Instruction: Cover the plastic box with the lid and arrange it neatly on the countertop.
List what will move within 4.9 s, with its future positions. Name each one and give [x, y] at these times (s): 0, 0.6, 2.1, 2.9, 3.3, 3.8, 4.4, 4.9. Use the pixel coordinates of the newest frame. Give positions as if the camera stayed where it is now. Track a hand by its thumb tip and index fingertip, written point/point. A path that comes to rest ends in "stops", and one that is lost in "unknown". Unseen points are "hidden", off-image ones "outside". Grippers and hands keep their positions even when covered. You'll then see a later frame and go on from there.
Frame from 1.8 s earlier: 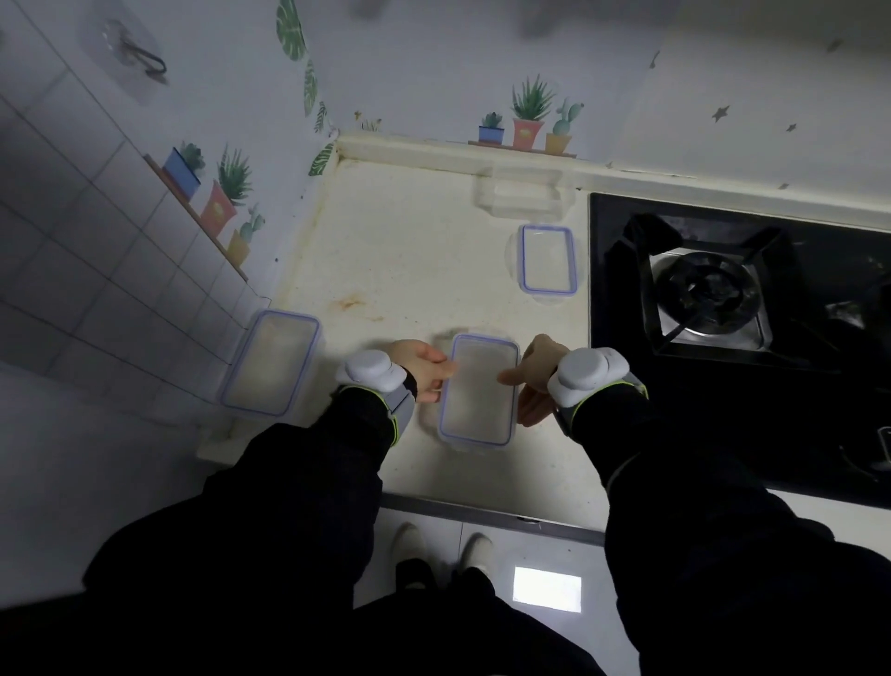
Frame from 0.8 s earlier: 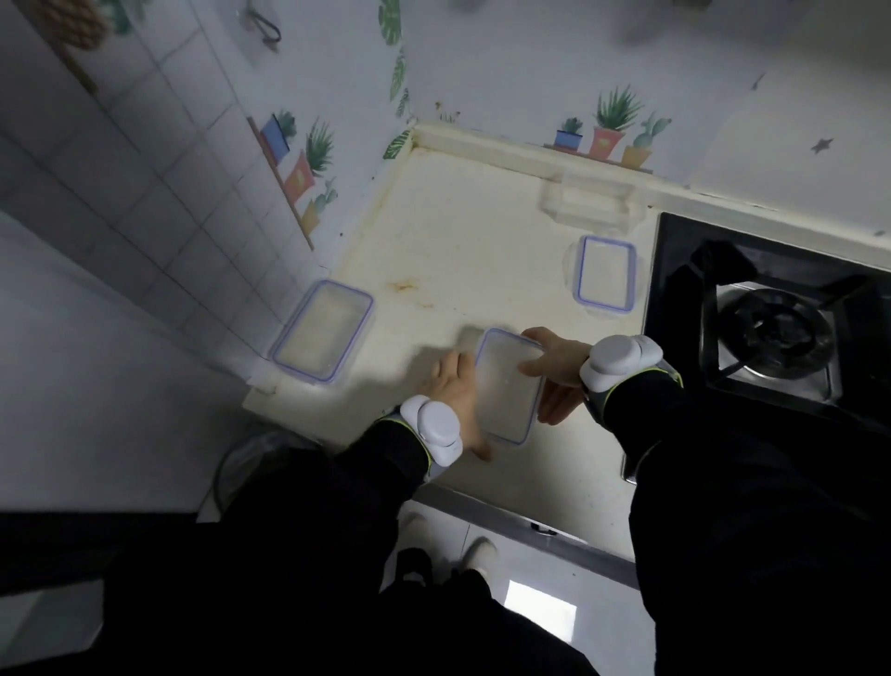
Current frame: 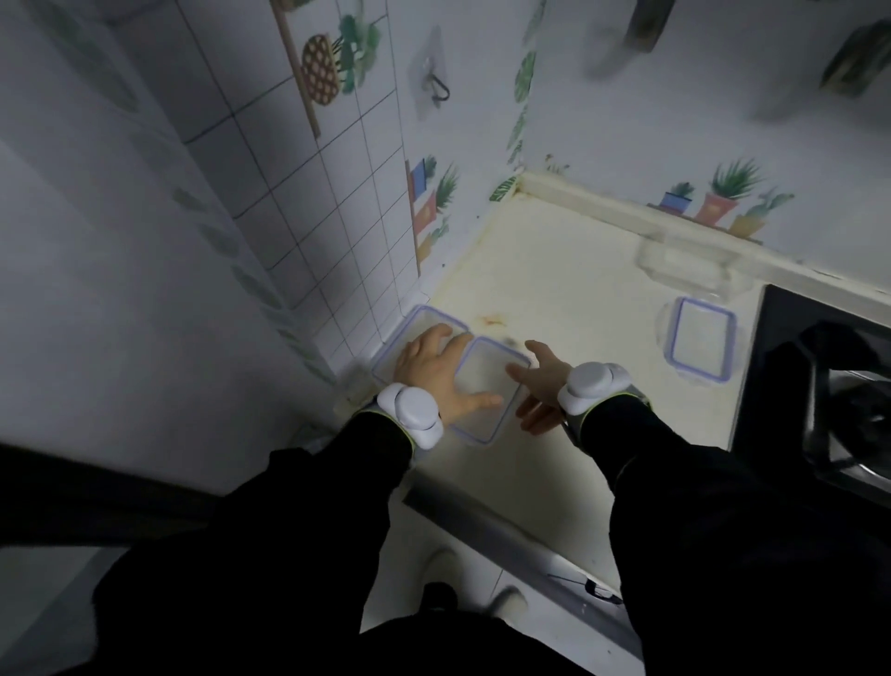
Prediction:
clear plastic box: [691, 266] [691, 266] [632, 393] [615, 472] stops
blue-rimmed clear lid: [700, 339] [700, 339] [700, 339] [700, 339] [692, 331] [693, 336] [685, 352] [691, 319]
left hand: [501, 393]/[474, 326] [634, 315]/[630, 284] [605, 341]/[629, 339] [630, 387]/[621, 386] [621, 375]/[603, 322] [619, 384]/[604, 321] [608, 341]/[599, 319] [615, 328]/[607, 320]
right hand: [509, 360]/[529, 342] [676, 310]/[687, 304] [657, 379]/[673, 383] [668, 399]/[677, 425] [678, 350]/[681, 352] [656, 346]/[672, 349] [651, 354]/[661, 370] [736, 308]/[727, 326]

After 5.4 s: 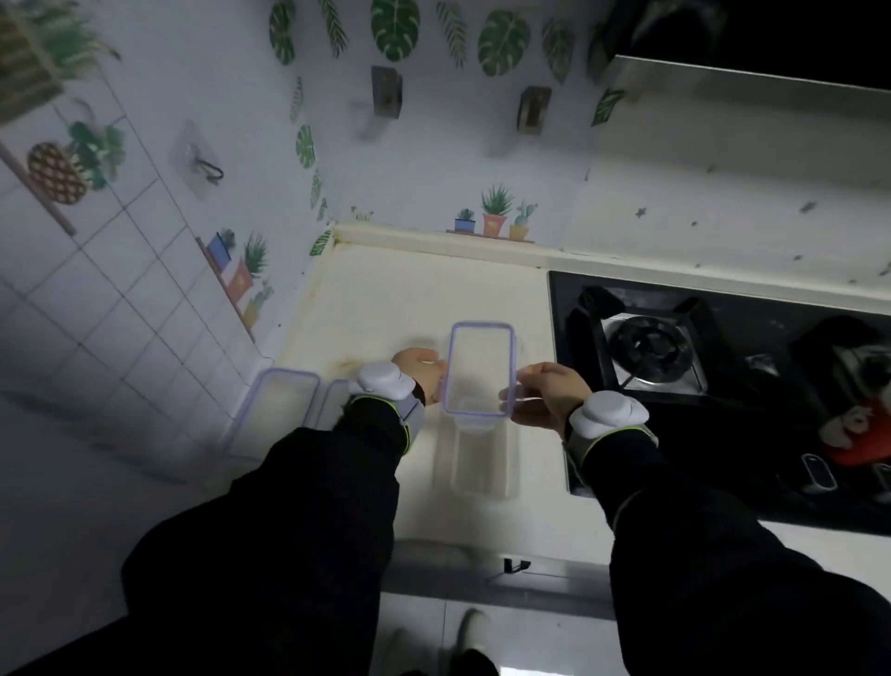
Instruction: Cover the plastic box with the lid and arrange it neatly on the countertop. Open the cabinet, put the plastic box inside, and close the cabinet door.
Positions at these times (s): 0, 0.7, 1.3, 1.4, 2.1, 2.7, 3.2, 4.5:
clear plastic box: [483, 457] [483, 457] [486, 452] [486, 449] [486, 449] [484, 445] [418, 435] [420, 445]
blue-rimmed clear lid: [480, 369] [492, 441] [490, 445] [492, 444] [490, 444] [486, 440] [417, 431] [420, 436]
left hand: [442, 363]/[440, 353] [466, 430]/[450, 429] [471, 435]/[445, 425] [473, 434]/[445, 427] [501, 505]/[466, 432] [495, 512]/[452, 439] [419, 494]/[370, 407] [464, 576]/[462, 595]
right hand: [518, 374]/[521, 377] [512, 444]/[533, 461] [503, 444]/[529, 444] [501, 442]/[526, 435] [498, 440]/[498, 396] [491, 432]/[489, 406] [428, 419]/[433, 387] [508, 586]/[522, 611]

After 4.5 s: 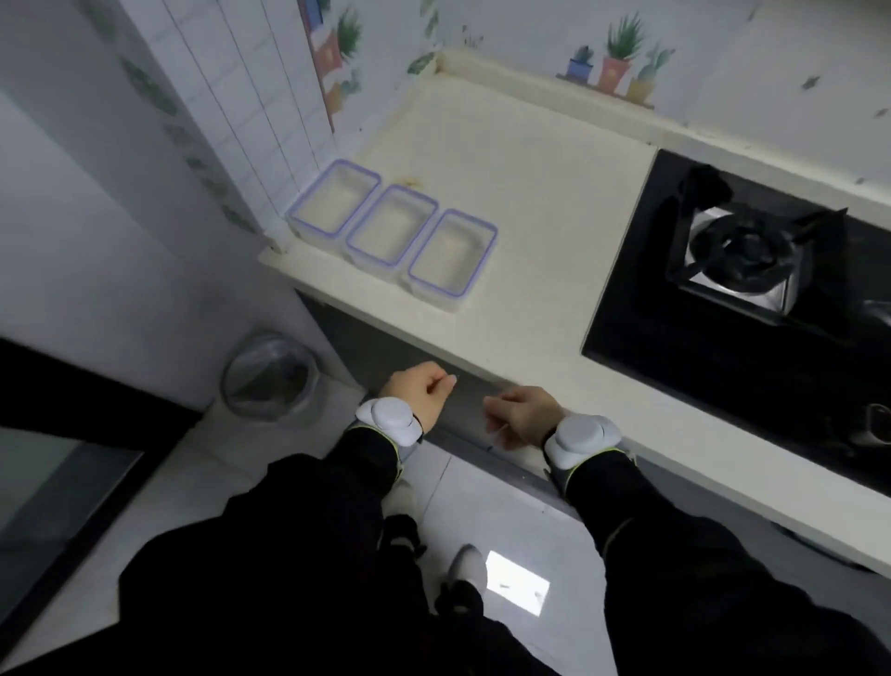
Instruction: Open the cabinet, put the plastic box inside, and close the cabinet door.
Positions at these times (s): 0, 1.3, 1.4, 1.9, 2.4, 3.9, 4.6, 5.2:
clear plastic box: [450, 262] [450, 262] [450, 262] [450, 262] [450, 262] [454, 246] [390, 267] [332, 385]
blue-rimmed clear lid: [452, 252] [452, 252] [452, 252] [452, 252] [452, 252] [455, 240] [390, 258] [331, 378]
grey cabinet door: [383, 355] [376, 393] [372, 393] [300, 421] [263, 390] [270, 340] stops
left hand: [451, 375]/[444, 389] [438, 424]/[390, 397] [427, 434]/[385, 401] [296, 492]/[287, 443] [182, 473]/[177, 442] [441, 263]/[422, 236] [349, 265]/[343, 256] [325, 389]/[316, 371]
right hand: [486, 396]/[489, 414] [451, 502]/[461, 479] [427, 512]/[436, 502] [267, 582]/[296, 537] [283, 512]/[285, 507] [449, 251]/[462, 292] [388, 280]/[403, 308] [333, 387]/[338, 411]

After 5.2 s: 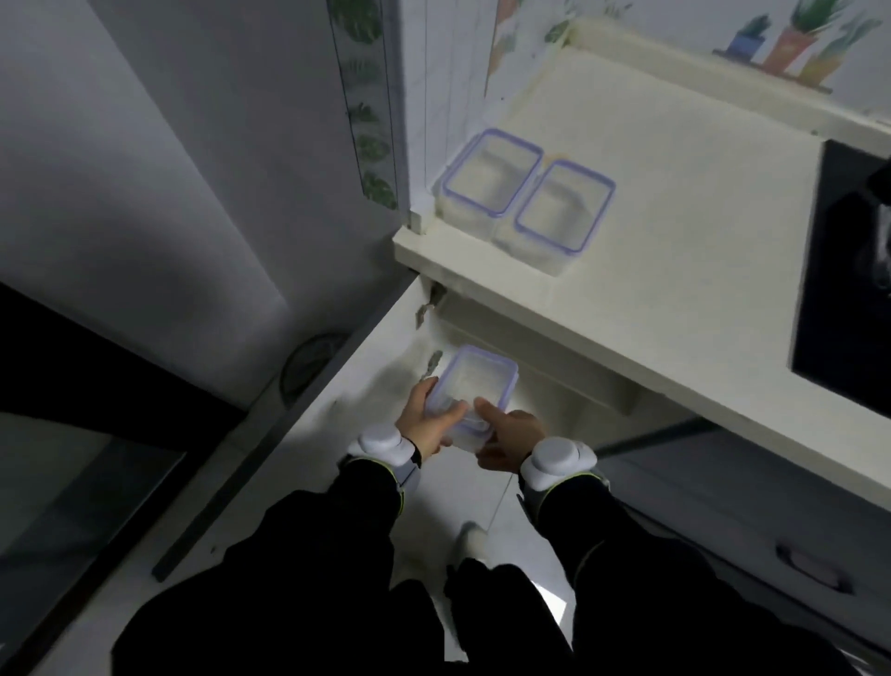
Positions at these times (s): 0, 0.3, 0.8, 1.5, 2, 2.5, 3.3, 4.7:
clear plastic box with blue-rimmed lid: [561, 213] [561, 213] [561, 213] [561, 213] [561, 213] [561, 213] [575, 208] [512, 362]
clear plastic box: [472, 396] [488, 354] [487, 306] [474, 297] [467, 308] stops
blue-rimmed clear lid: [472, 387] [490, 347] [489, 300] [476, 287] [469, 303] stops
left hand: [463, 400]/[439, 378] [494, 376]/[471, 342] [482, 329]/[470, 312] [481, 340]/[451, 304] [449, 365]/[453, 354] [486, 279]/[491, 277] [554, 244]/[520, 252] [488, 374]/[470, 377]
right hand: [475, 399]/[485, 428] [485, 351]/[492, 375] [488, 310]/[487, 323] [486, 304]/[499, 287] [466, 346]/[461, 351] [527, 263]/[531, 287] [574, 233]/[576, 256] [511, 379]/[524, 379]

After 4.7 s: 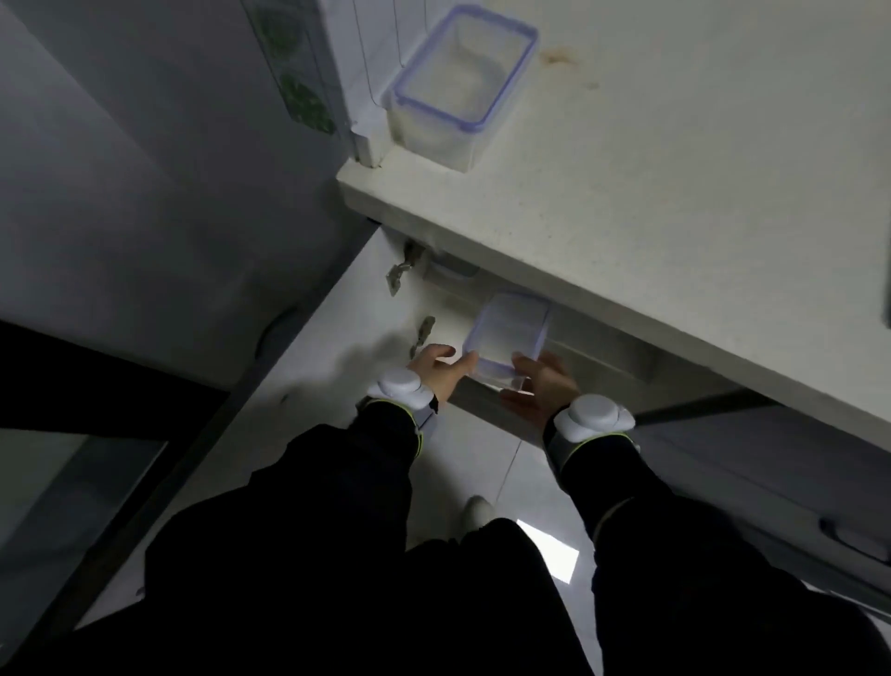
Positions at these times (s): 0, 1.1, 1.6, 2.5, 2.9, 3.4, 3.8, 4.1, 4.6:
clear plastic box with blue-rimmed lid: [507, 337] [516, 270] [509, 291] stops
clear plastic box with blue-rimmed lid: [462, 81] [462, 81] [462, 81] [457, 76] [471, 89] [426, 227] [479, 420] [563, 405] [577, 324]
left hand: [480, 352]/[460, 356] [470, 307]/[472, 269] [450, 331]/[458, 315] [411, 152]/[396, 144] [378, 157]/[380, 164] [405, 225]/[372, 181] [471, 443]/[454, 390] [516, 420]/[494, 384] [533, 333]/[532, 312]
right hand: [509, 356]/[526, 354] [519, 284]/[530, 281] [492, 324]/[512, 330] [463, 82]/[485, 144] [463, 92]/[471, 145] [437, 263]/[476, 282] [481, 430]/[511, 433] [564, 408]/[593, 419] [574, 326]/[607, 331]

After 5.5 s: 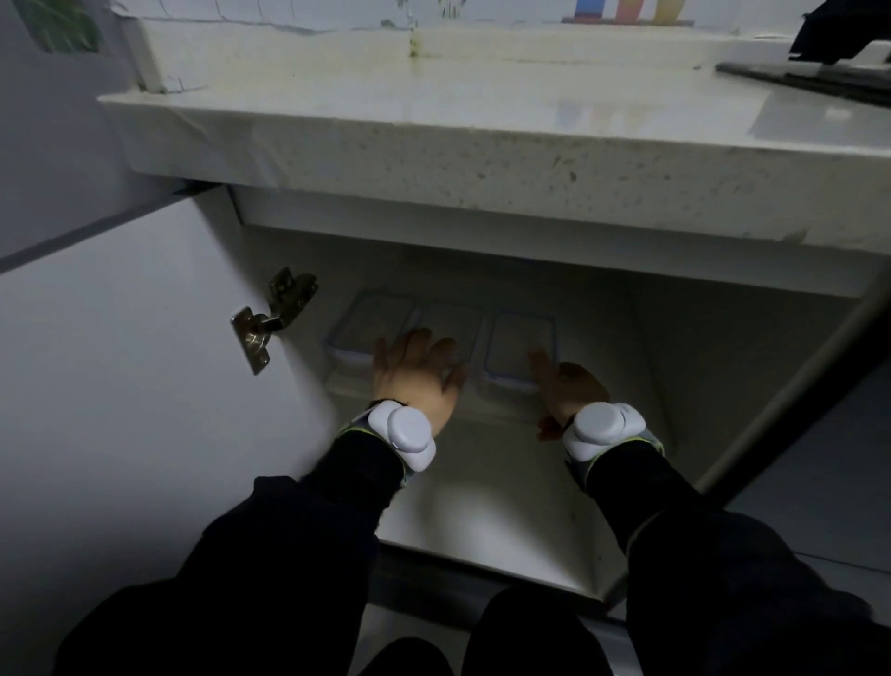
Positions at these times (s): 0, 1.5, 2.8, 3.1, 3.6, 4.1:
clear plastic box with blue-rimmed lid: [519, 354] [419, 73] hidden hidden hidden hidden
grey cabinet door: [132, 418] outside [519, 274] [550, 229] [524, 255] [505, 168]

